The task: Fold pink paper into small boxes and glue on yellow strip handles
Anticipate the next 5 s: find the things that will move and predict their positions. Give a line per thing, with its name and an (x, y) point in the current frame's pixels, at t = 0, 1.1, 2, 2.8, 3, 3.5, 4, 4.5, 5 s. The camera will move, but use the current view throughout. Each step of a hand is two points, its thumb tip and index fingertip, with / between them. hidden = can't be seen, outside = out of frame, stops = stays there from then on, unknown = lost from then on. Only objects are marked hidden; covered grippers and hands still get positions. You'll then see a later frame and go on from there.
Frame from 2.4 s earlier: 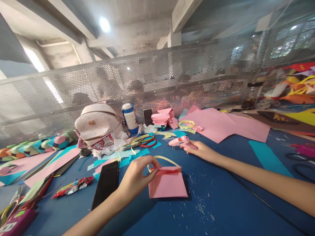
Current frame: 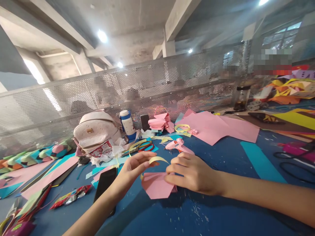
pink paper box with yellow handle: (157, 184) (158, 178) (157, 182) (157, 171) (163, 177) (159, 173) (154, 167) (158, 170) (158, 170)
left hand: (151, 162)/(156, 155) (153, 195)/(158, 157) (158, 204)/(156, 155) (158, 171)/(157, 163) (161, 176)/(162, 167) (155, 171)/(156, 162) (151, 165)/(153, 159) (155, 170)/(156, 161) (155, 172)/(158, 158)
right hand: (171, 175)/(168, 178) (173, 176)/(167, 177) (170, 189)/(165, 183) (173, 182)/(166, 183) (168, 165)/(164, 148) (171, 156)/(166, 150) (169, 157)/(166, 155) (169, 177)/(161, 166) (169, 173)/(160, 164)

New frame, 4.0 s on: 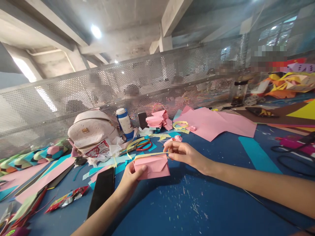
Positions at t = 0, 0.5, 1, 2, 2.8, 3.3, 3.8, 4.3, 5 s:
pink paper box with yellow handle: (152, 166) (155, 169) (156, 168) (151, 159) stops
yellow paper strip: (121, 158) (121, 158) (121, 158) hidden (121, 142) (161, 178) (175, 172) (184, 192) (173, 192)
left hand: (148, 163)/(150, 157) (153, 169)/(154, 159) (153, 171)/(156, 156) (129, 160)/(133, 160) (121, 149)/(122, 146) (151, 210)/(165, 205) (163, 201)/(172, 200) unknown
right hand: (167, 155)/(164, 153) (168, 176)/(159, 164) (167, 171)/(157, 162) (168, 179)/(167, 179) (156, 184)/(145, 177) (164, 191)/(143, 178) (193, 168)/(180, 165) (180, 174)/(174, 174) (179, 186)/(180, 192)

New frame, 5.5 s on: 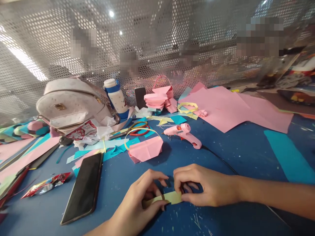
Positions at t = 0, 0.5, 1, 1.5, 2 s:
yellow paper strip: (168, 198) (167, 200) (160, 203) (161, 201) (162, 200)
left hand: (166, 200)/(170, 182) (169, 202)/(169, 181) (161, 211)/(166, 184) (162, 209)/(163, 174) (167, 208)/(164, 173)
right hand: (183, 200)/(182, 200) (174, 197)/(179, 200) (167, 200)/(171, 201) (164, 195)/(166, 198) (163, 195)/(165, 196)

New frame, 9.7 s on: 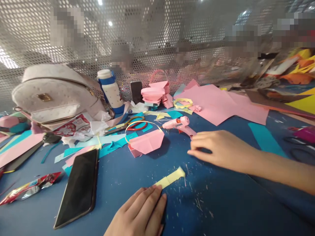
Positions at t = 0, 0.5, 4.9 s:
yellow paper strip: (170, 178) (168, 181) (163, 180)
right hand: (190, 150)/(199, 155) (179, 131)/(176, 129) unknown

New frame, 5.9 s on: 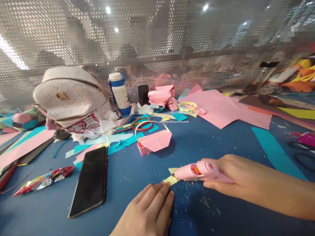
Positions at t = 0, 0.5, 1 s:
pink hot glue gun: (201, 172) (223, 150) (219, 129)
right hand: (204, 176)/(208, 182) (220, 162)/(254, 184) (220, 134)/(218, 146)

